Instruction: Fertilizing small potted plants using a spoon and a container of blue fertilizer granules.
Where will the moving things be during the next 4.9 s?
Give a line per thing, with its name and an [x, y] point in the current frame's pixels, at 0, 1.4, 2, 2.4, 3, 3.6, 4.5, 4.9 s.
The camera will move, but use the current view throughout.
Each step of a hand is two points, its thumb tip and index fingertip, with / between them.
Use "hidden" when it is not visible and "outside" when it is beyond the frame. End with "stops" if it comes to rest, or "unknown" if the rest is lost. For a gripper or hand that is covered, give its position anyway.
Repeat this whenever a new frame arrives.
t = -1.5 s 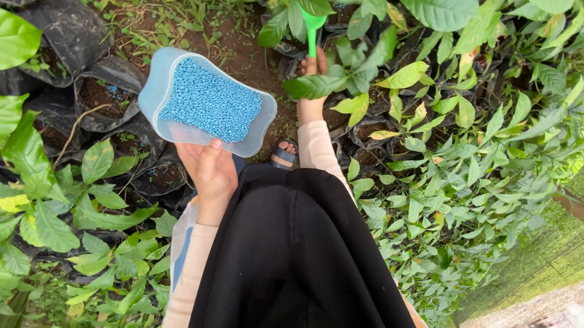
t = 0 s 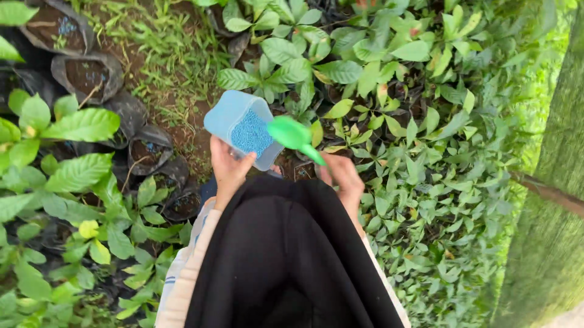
clear plastic container of blue fertilizer granules: [243, 129] outside outside outside outside [259, 3] [267, 18] [277, 23]
green plastic scoop: [296, 138] [319, 16] [311, 8] [313, 9] [322, 36] [322, 32] [316, 63] [324, 57]
left hand: [253, 153]/[224, 124] [261, 10]/outside [258, 12]/outside [253, 12]/outside [250, 21]/outside [258, 24]/outside [265, 39]/[246, 12] [272, 47]/[257, 21]
right hand: [322, 170]/[323, 153] [323, 42]/[326, 35] [317, 31]/[320, 25] [316, 31]/[319, 25] [322, 40]/[323, 37] [320, 49]/[323, 43] [321, 85]/[326, 87] [321, 89]/[325, 88]

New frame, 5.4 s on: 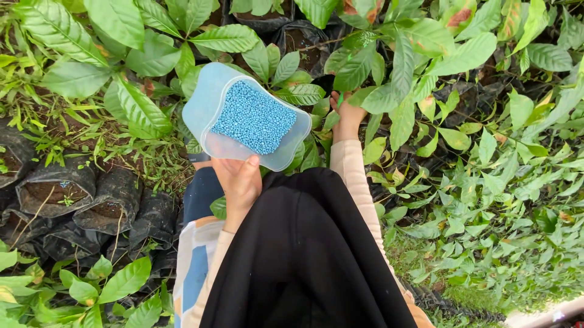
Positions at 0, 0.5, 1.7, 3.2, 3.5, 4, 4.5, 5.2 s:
clear plastic container of blue fertilizer granules: [246, 117] [249, 116] [260, 104] [189, 96] [209, 89] [215, 87] [220, 82] [207, 81]
green plastic scoop: [353, 60] [369, 60] outside [335, 27] [252, 94] [265, 105] outside outside
left hand: [256, 159]/[224, 124] [256, 159]/[227, 123] [262, 144]/[233, 103] [204, 139]/[157, 104] [235, 131]/[179, 93] [247, 130]/[185, 87] [245, 126]/[188, 89] [226, 127]/[180, 89]
right hand: [347, 92]/[354, 85] [354, 94]/[356, 87] [398, 60]/[405, 49] [371, 83]/[378, 56] [307, 129]/[302, 111] [316, 136]/[304, 117] [352, 49]/[350, 30] [338, 28]/[341, 16]

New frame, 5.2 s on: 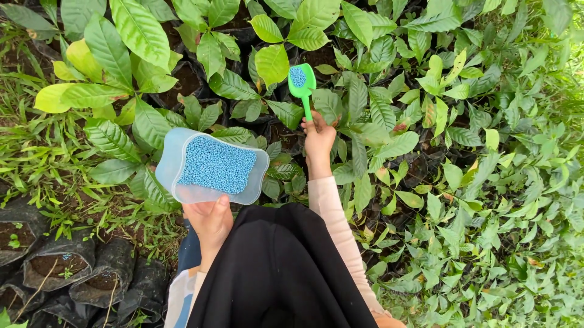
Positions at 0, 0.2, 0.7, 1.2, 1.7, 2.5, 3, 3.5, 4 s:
clear plastic container of blue fertilizer granules: [212, 167] [210, 167] [205, 169] [202, 168] [197, 173] [205, 170] [213, 168] [210, 162] [220, 163]
green plastic scoop: [304, 88] [304, 87] [309, 78] [319, 76] [317, 55] [310, 63] [325, 71] [320, 68] hidden
left hand: [225, 199]/[191, 172] [223, 198]/[192, 171] [218, 199]/[189, 173] [214, 199]/[186, 174] [208, 201]/[176, 169] [215, 199]/[186, 165] [222, 196]/[191, 162] [220, 192]/[191, 156] [230, 190]/[197, 159]
right hand: [308, 119]/[309, 111] [303, 114]/[302, 109] [307, 102]/[303, 102] [311, 97]/[312, 94] [310, 73]/[313, 69] [309, 70]/[309, 64] [322, 77]/[321, 73] [317, 74]/[316, 69] [313, 37]/[314, 37]

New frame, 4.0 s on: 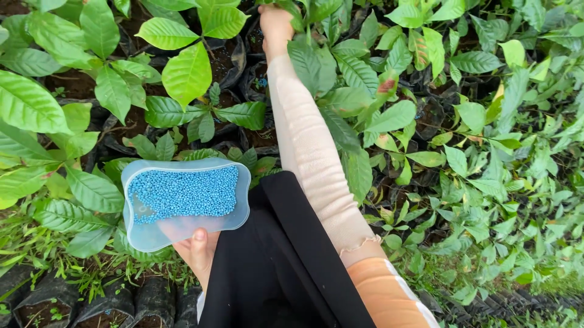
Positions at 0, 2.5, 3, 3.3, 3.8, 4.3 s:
clear plastic container of blue fertilizer granules: [185, 200] [207, 184] [225, 192] [236, 191] [251, 183] [247, 164]
green plastic scoop: hidden hidden [372, 6] [427, 26] [362, 20] outside
left hand: [202, 232]/[163, 203] [221, 220]/[180, 190] [244, 224]/[201, 186] [252, 223]/[216, 187] [268, 217]/[230, 180] [262, 196]/[226, 160]

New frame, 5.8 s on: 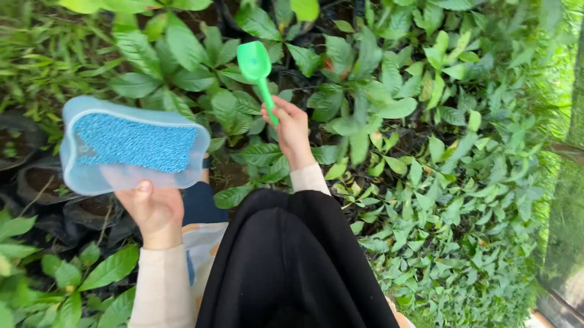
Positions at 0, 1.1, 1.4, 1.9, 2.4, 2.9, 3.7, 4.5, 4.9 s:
clear plastic container of blue fertilizer granules: [135, 147] [139, 85] [175, 98] [150, 90] [127, 109] [137, 103] [123, 114] [170, 86] [171, 83]
green plastic scoop: [258, 73] [187, 89] [224, 109] [252, 52] [246, 20] [240, 20] [270, 26] [288, 25] [287, 12]
left hand: [147, 183]/[111, 140] [154, 128]/[106, 81] [193, 134]/[152, 92] [165, 124]/[130, 95] [146, 137]/[112, 110] [152, 122]/[122, 95] [138, 134]/[109, 109] [180, 112]/[148, 84] [183, 111]/[153, 81]
right hand: [274, 108]/[270, 97] [241, 123]/[236, 103] [262, 135]/[259, 122] [280, 89]/[277, 78] [269, 37]/[270, 31] [265, 41]/[265, 34] [282, 54]/[282, 49] [286, 15]/[285, 13] [287, 14]/[283, 23]

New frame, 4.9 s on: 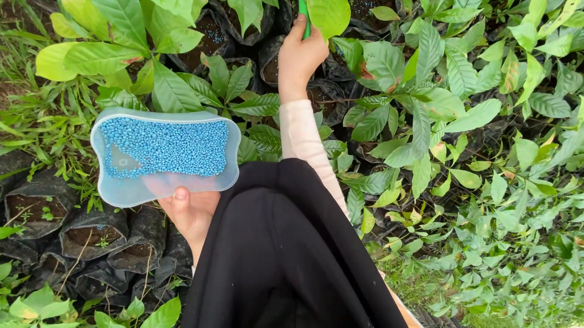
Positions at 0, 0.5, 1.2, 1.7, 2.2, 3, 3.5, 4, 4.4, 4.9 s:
clear plastic container of blue fertilizer granules: [165, 154] [163, 158] [120, 183] [128, 199] [115, 207] [60, 276] [71, 260] [74, 251] [69, 263] [67, 267]
green plastic scoop: [303, 11] [307, 8] [258, 60] hidden hidden [119, 125] [143, 77] [154, 76] [166, 118] [184, 138]
left hand: [182, 193]/[145, 153] [178, 194]/[144, 153] [158, 212]/[130, 171] [163, 227]/[138, 189] [143, 240]/[120, 197] [79, 301]/[68, 275] [83, 288]/[75, 262] [83, 280]/[78, 257] [78, 290]/[72, 263] [83, 294]/[69, 273]
right hand: [302, 15]/[300, 26] [306, 12]/[309, 10] [254, 57]/[258, 45] unknown

